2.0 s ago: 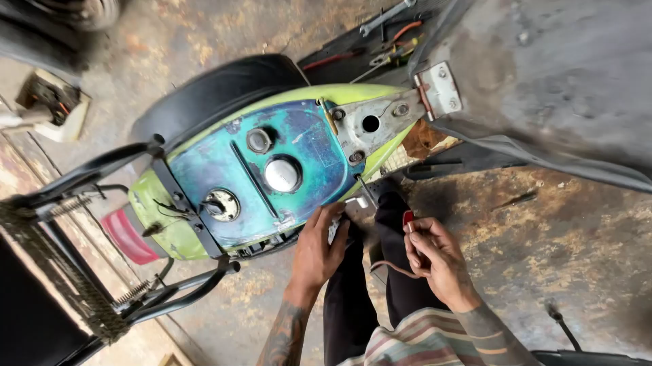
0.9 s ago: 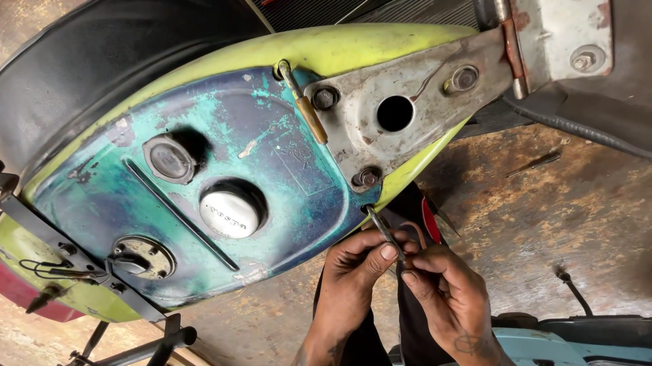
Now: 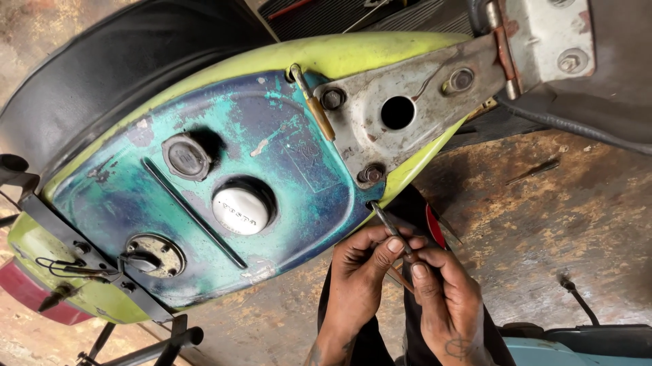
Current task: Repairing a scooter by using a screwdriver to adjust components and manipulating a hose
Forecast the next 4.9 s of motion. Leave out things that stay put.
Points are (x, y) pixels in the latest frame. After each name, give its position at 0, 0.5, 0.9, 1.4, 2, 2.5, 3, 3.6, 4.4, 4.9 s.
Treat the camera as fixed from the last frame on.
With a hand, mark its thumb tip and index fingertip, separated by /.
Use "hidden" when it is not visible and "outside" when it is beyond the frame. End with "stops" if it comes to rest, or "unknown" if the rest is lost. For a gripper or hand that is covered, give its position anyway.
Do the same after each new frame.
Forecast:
reddish-brown flexible hose: (403, 282) (403, 286) (403, 281) (404, 288) (386, 340) (402, 291) (385, 334) (456, 333) (480, 287) (392, 347)
left hand: (400, 245)/(408, 234) (405, 242)/(414, 230) (405, 240)/(413, 229) (405, 237)/(415, 227) (412, 234)/(425, 228) (405, 230)/(413, 203) (399, 223)/(416, 221) (409, 224)/(423, 230) (386, 217)/(411, 221) (386, 219)/(408, 227)
right hand: (416, 271)/(412, 255) (425, 263)/(413, 248) (426, 261)/(412, 246) (425, 255)/(410, 244) (427, 251)/(413, 262) (412, 263)/(418, 254) (407, 260)/(412, 242) (427, 252)/(419, 249) (401, 260)/(408, 242) (400, 258)/(390, 267)

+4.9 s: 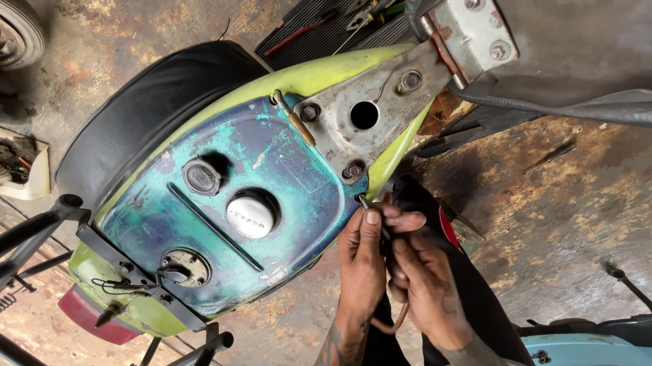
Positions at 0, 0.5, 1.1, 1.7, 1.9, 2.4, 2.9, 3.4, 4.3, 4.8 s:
reddish-brown flexible hose: (397, 323) (399, 252) (381, 244) (385, 265) (399, 357) (373, 251) (371, 271) (337, 136) (301, 130) (305, 131)
left hand: (374, 213)/(397, 216) (376, 215)/(398, 207) (397, 272)/(397, 260) (344, 356)/(340, 333) outside outside (320, 352)/(311, 329) (260, 200)/(277, 177) (277, 106)/(283, 100) (279, 95)/(277, 92)
right hand: (400, 244)/(393, 253) (405, 256)/(386, 264) (439, 287)/(441, 252) (517, 228)/(509, 196) (459, 232)/(445, 205) (372, 164)/(368, 150) (387, 182)/(376, 178) (328, 150)/(339, 135) (300, 136)/(305, 129) (304, 129)/(298, 138)

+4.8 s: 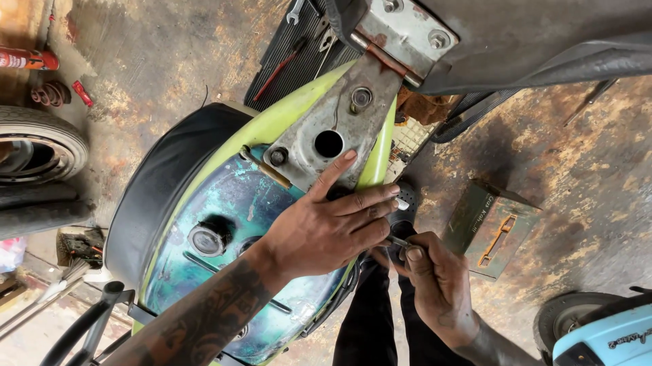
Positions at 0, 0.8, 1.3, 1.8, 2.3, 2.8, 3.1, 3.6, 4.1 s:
reddish-brown flexible hose: (410, 247) (468, 192) (423, 228) (436, 234) (427, 219) (409, 237) (407, 285) (520, 180) (486, 157)
left hand: (385, 231)/(379, 223) (391, 221)/(383, 214) (395, 214)/(395, 209) (392, 217)/(384, 210) (394, 201)/(386, 197) (390, 198)/(392, 190) (389, 202)/(400, 200) (404, 198)/(391, 194) (399, 186)/(393, 187)
right hand: (411, 251)/(400, 251) (411, 236)/(421, 224) (417, 233)/(418, 232) (423, 237)/(433, 214) (427, 215)/(437, 203) (422, 226)/(424, 221) (423, 217)/(422, 241) (436, 216)/(444, 200) (433, 214)/(443, 201)

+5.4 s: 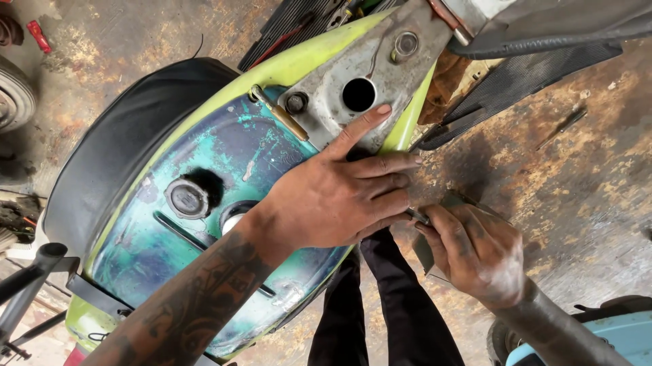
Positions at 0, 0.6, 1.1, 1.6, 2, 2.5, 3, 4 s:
reddish-brown flexible hose: (426, 220) (444, 232) (444, 220) (438, 218) (429, 215) (428, 210) (459, 301) (433, 199)
left hand: (409, 209)/(402, 194) (404, 210)/(398, 196) (407, 204)/(393, 188) (412, 196)/(396, 183) (405, 199)/(391, 184) (398, 191)/(396, 183) (406, 186)/(398, 179) (403, 170)/(385, 170)
right hand: (423, 220)/(433, 202) (429, 238)/(436, 221) (444, 238)/(448, 225) (448, 236)/(447, 221) (431, 225)/(437, 206) (432, 229)/(433, 215) (446, 210)/(429, 225) (449, 202)/(444, 189)

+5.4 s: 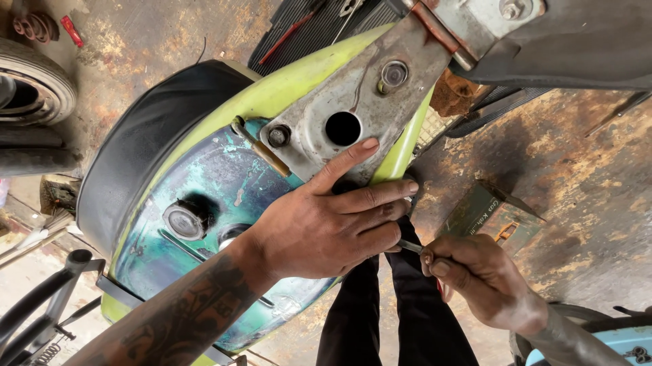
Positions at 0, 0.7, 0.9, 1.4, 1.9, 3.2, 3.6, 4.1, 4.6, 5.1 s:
reddish-brown flexible hose: (444, 289) (434, 277) (518, 178) (419, 303) (447, 274) (463, 306) stops
left hand: (395, 232)/(377, 232) (397, 233)/(380, 229) (396, 233)/(384, 235) (408, 247)/(400, 237) (409, 269)/(411, 247) (266, 240)/(241, 220) (286, 240)/(222, 194) (293, 242)/(246, 208) (316, 262)/(267, 215) (326, 309)/(257, 231)
right hand: (436, 265)/(426, 276) (434, 261)/(428, 251) (436, 242)/(439, 239) (446, 272)/(417, 259) (455, 262)/(422, 255) (283, 199)/(274, 192) (285, 247)/(271, 193) (314, 234)/(286, 192) (328, 253)/(301, 198) outside

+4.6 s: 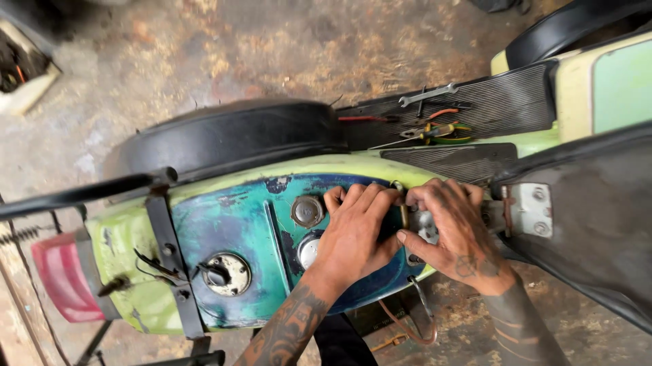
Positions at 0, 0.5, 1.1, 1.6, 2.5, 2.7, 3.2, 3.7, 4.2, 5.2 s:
reddish-brown flexible hose: (424, 342) (424, 342) (424, 342) (424, 342) (424, 342) (424, 342) outside outside (438, 346) (444, 298)
left hand: (401, 235)/(399, 196) (431, 243)/(411, 197) outside outside outside outside outside outside outside (417, 333)/(420, 309)
right hand: (401, 236)/(406, 200) outside outside outside outside (524, 342)/(521, 324) outside/(448, 363) outside/(450, 358) (441, 325)/(442, 308) (440, 304)/(441, 294)

